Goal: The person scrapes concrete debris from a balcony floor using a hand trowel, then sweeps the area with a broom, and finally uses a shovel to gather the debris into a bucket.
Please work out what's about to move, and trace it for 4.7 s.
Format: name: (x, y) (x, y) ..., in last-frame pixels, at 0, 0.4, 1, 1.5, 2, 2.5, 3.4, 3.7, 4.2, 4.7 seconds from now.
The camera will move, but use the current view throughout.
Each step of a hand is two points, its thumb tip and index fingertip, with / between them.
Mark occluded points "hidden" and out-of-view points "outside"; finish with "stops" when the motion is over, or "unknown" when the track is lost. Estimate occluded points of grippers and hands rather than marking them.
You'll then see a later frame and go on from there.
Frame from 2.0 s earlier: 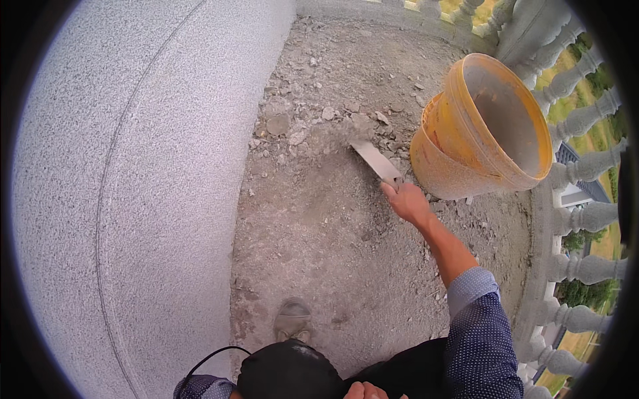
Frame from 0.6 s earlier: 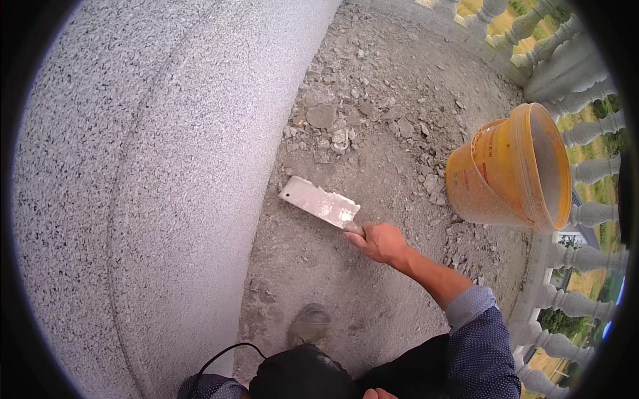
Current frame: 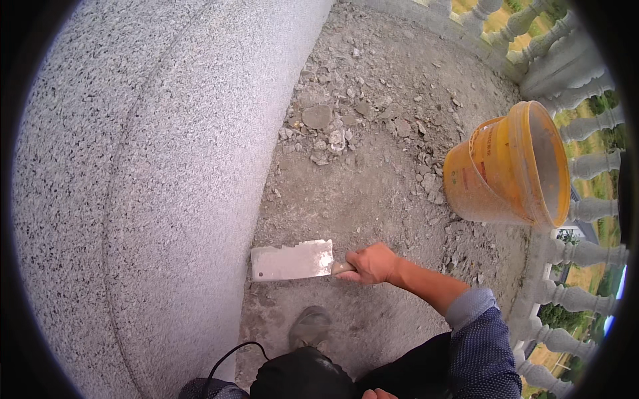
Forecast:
metal cleaver with chipped blade: (296, 261) (304, 223) (298, 265) (306, 216) (311, 205) (326, 183) (350, 161) (324, 194) (326, 178) (349, 146)
right hand: (342, 273)/(358, 261) (344, 250)/(360, 245) (348, 269)/(359, 254) (345, 238)/(363, 233) (344, 231)/(363, 230) (353, 216)/(372, 218) (371, 196)/(388, 200) (368, 201)/(383, 202) (356, 203)/(374, 204) (376, 169)/(396, 171)

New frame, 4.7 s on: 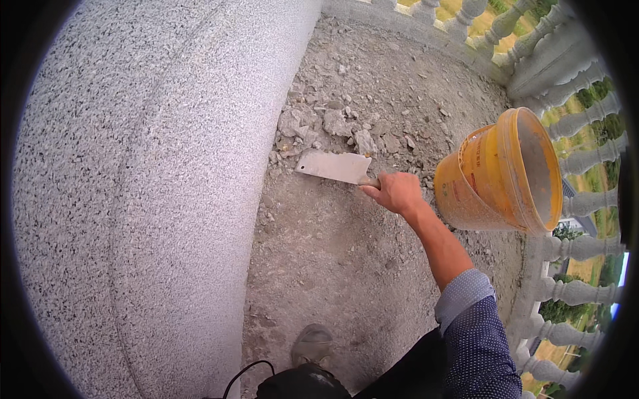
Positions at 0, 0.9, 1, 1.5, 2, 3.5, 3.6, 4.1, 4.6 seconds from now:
metal cleaver with chipped blade: (335, 168) (328, 163) (327, 160) (311, 168) (305, 252) (298, 149) (334, 126) (278, 190) (278, 186)
left hand: outside outside outside outside outside/(407, 393) outside/(404, 390) outside/(404, 392) outside/(407, 392) outside
right hand: (363, 189)/(383, 189) (341, 190)/(357, 203) (345, 185)/(362, 200) (329, 206)/(342, 216) (353, 243)/(370, 228) (309, 179)/(316, 202) (340, 151)/(341, 175) (284, 224)/(286, 247) (285, 227)/(290, 253)

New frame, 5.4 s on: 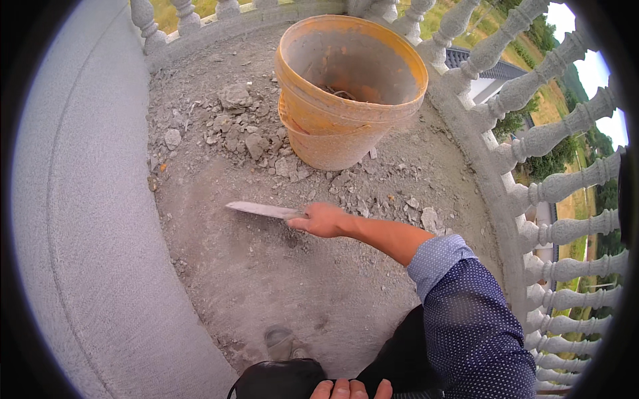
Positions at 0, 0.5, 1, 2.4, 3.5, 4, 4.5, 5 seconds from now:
metal cleaver with chipped blade: (266, 210) (391, 240) (422, 242) (445, 231) (441, 205) (450, 244) (485, 267) (478, 242)
large flat concrete fragment: (431, 219) (431, 219) (420, 216) (354, 184) stops
left hand: outside/(384, 385) (406, 356)/(415, 325) (411, 320)/(419, 291) (411, 319)/(420, 292) (401, 300)/(402, 279) (408, 314)/(412, 289) (408, 318)/(413, 293) (406, 322)/(411, 295)
right hand: (290, 222)/(309, 223) (406, 279)/(404, 290) (414, 265)/(403, 280) (434, 251)/(425, 261) (437, 227)/(430, 240) (435, 261)/(426, 270) (469, 269)/(461, 272) (465, 254)/(456, 260)

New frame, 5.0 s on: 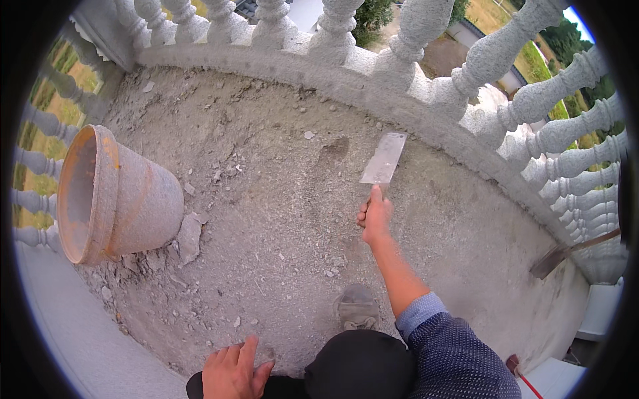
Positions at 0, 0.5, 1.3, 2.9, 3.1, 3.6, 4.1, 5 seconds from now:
metal cleaver with chipped blade: (383, 161) (351, 154) (384, 147) (328, 120) (326, 143) (280, 170) (266, 197) (308, 193)
left hand: (265, 365)/(253, 338) (260, 356)/(249, 331) (256, 363)/(244, 338) (253, 356)/(239, 331) (257, 353)/(245, 327) (256, 351)/(245, 327) (261, 358)/(247, 331) (258, 373)/(245, 350)
right hand: (376, 187)/(370, 202) (352, 184)/(349, 201) (357, 160)/(349, 170) (309, 161)/(309, 177) (323, 170)/(322, 182) (295, 199)/(302, 209) (282, 228)/(288, 239) (318, 241)/(322, 253)

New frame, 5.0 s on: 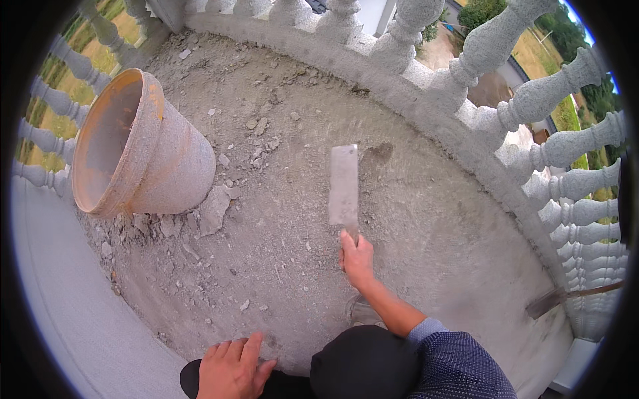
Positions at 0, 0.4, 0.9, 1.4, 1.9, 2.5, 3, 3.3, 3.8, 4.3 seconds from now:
metal cleaver with chipped blade: (344, 189) (285, 260) (320, 238) (268, 269) (225, 233) (171, 183) (205, 119) (338, 143) (209, 192) (236, 299)
left hand: (271, 362)/(263, 336) (276, 360)/(269, 334) (288, 362)/(273, 334) (273, 358)/(257, 330) (246, 373)/(226, 343) outside/(197, 381) outside/(208, 382) outside/(222, 366) (249, 396)/(226, 364) outside/(218, 380)
right hand: (346, 237)/(346, 250) (307, 288)/(315, 298) (324, 275)/(329, 286) (295, 292)/(308, 300) (249, 252)/(260, 267) (182, 196)/(188, 211) (223, 140)/(230, 156) (333, 171)/(333, 184) (240, 235)/(251, 231) (253, 280)/(264, 261)

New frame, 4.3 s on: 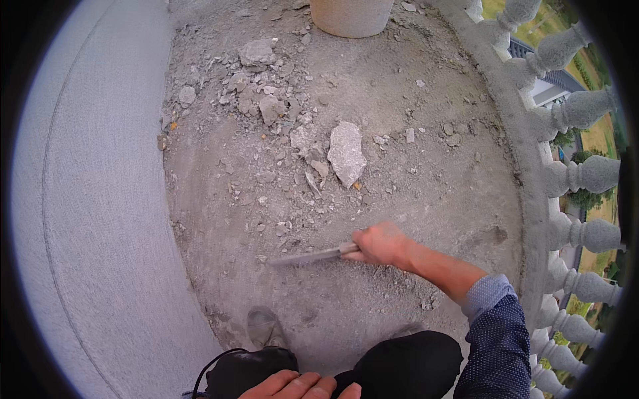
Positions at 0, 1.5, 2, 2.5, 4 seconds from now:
metal cleaver with chipped blade: (310, 257) (468, 347) (433, 258) (456, 296) (540, 149)
left hand: outside/(354, 385) (352, 393)/(363, 356) (351, 392)/(369, 356) outside/(368, 373) (537, 386)/(559, 349)
right hand: (348, 255)/(366, 243) (445, 344)/(440, 349) (393, 284)/(397, 285) (411, 300)/(412, 303) (540, 205)/(540, 206)

